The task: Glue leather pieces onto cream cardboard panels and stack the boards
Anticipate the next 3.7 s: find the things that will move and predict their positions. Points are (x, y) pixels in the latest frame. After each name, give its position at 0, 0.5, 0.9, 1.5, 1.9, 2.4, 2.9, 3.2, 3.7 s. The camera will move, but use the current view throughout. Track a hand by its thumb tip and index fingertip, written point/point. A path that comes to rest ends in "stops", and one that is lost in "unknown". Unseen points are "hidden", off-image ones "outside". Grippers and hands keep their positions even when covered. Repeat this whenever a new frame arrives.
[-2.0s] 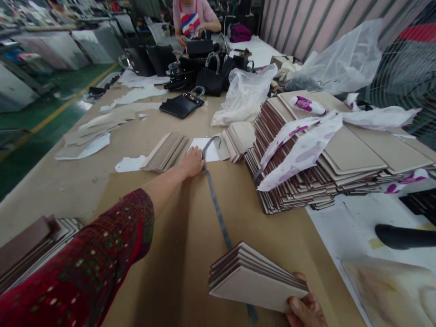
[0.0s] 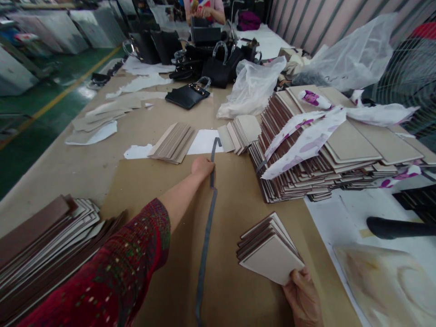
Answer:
grey fabric strip: (209, 223) (203, 210) (198, 199) (191, 184) (195, 219) (204, 233) (200, 230) (187, 228) (175, 229)
stack of brown-edged cream boards: (270, 252) (270, 253) (268, 253) (267, 250) (268, 244) (266, 246) (265, 249) (265, 248) (168, 282)
right hand: (294, 268)/(294, 245) (295, 269)/(293, 246) (295, 269)/(295, 248) (294, 265)/(292, 245) (292, 263)/(291, 243) (292, 265)/(290, 243) (292, 267)/(291, 247) (293, 266)/(292, 250) (228, 255)/(227, 231)

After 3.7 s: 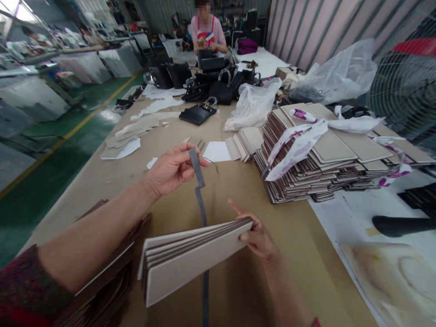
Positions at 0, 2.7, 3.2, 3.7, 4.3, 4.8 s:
grey fabric strip: (203, 213) (212, 203) (212, 204) (214, 203) (206, 198) (206, 198)
stack of brown-edged cream boards: (196, 259) hidden hidden (203, 299) (223, 222) (203, 231)
left hand: (199, 155)/(197, 153) (209, 161)/(209, 152) (211, 168)/(213, 161) (212, 171)/(210, 155) (177, 218)/(190, 204) (182, 235)/(173, 217)

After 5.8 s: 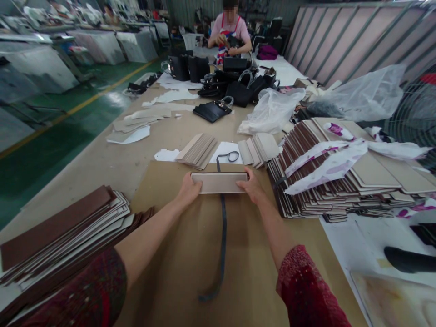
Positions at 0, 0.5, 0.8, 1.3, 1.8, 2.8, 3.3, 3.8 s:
left hand: (200, 181)/(193, 173) (201, 178)/(195, 176) (199, 179)/(192, 177) (201, 179)/(193, 177) (214, 230)/(205, 205) (211, 285)/(208, 291) (258, 238)/(256, 246) (282, 255)/(280, 242)

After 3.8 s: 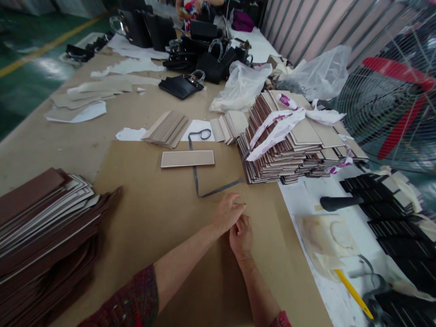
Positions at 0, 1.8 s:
left hand: (244, 208)/(243, 200) (173, 315)/(177, 293)
right hand: (236, 224)/(228, 220) (226, 234)/(220, 237)

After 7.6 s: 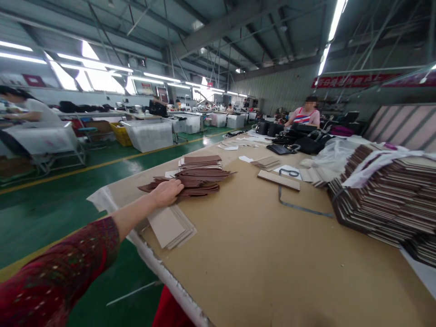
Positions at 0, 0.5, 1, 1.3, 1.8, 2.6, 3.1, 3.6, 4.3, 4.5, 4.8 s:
bunch of cream-backed leather pieces: (163, 184) (192, 173) (256, 188) (267, 253) (268, 208) (235, 201) (250, 212) (246, 218) (247, 224) (247, 226) (247, 228)
cream panel with brown edge: hidden hidden hidden hidden hidden hidden hidden (267, 221) (266, 226) (266, 228) (265, 230)
left hand: (176, 195)/(180, 193) (181, 174)/(187, 168) (238, 204)/(243, 187) (250, 255)/(267, 238) (272, 219)/(263, 203) (245, 203)/(234, 194) (264, 222)/(251, 207) (260, 230)/(259, 218) unknown

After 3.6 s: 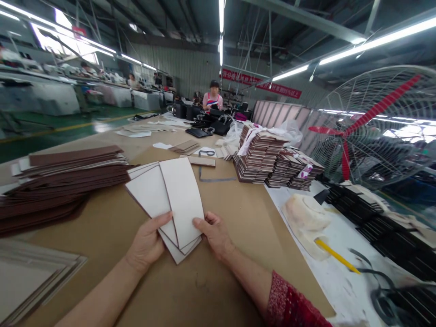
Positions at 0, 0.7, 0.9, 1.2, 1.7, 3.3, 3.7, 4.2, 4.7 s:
bunch of cream-backed leather pieces: (158, 207) (161, 212) (162, 214) (164, 216) (168, 219) (171, 222) (176, 227) (156, 211) (173, 222)
cream panel with brown edge: (183, 200) (183, 205) (184, 207) (184, 208) (189, 209) (246, 195) stops
cream panel with brown edge: hidden hidden hidden hidden hidden (181, 214) (195, 214) (242, 217) (245, 212)
right hand: (194, 219)/(195, 221) (228, 222)/(228, 214) (237, 208)/(241, 196) (217, 198)/(219, 191) (215, 196)/(214, 197) (215, 200)/(216, 203) (202, 209)/(212, 214) (246, 214)/(243, 210) (237, 218)/(234, 212)

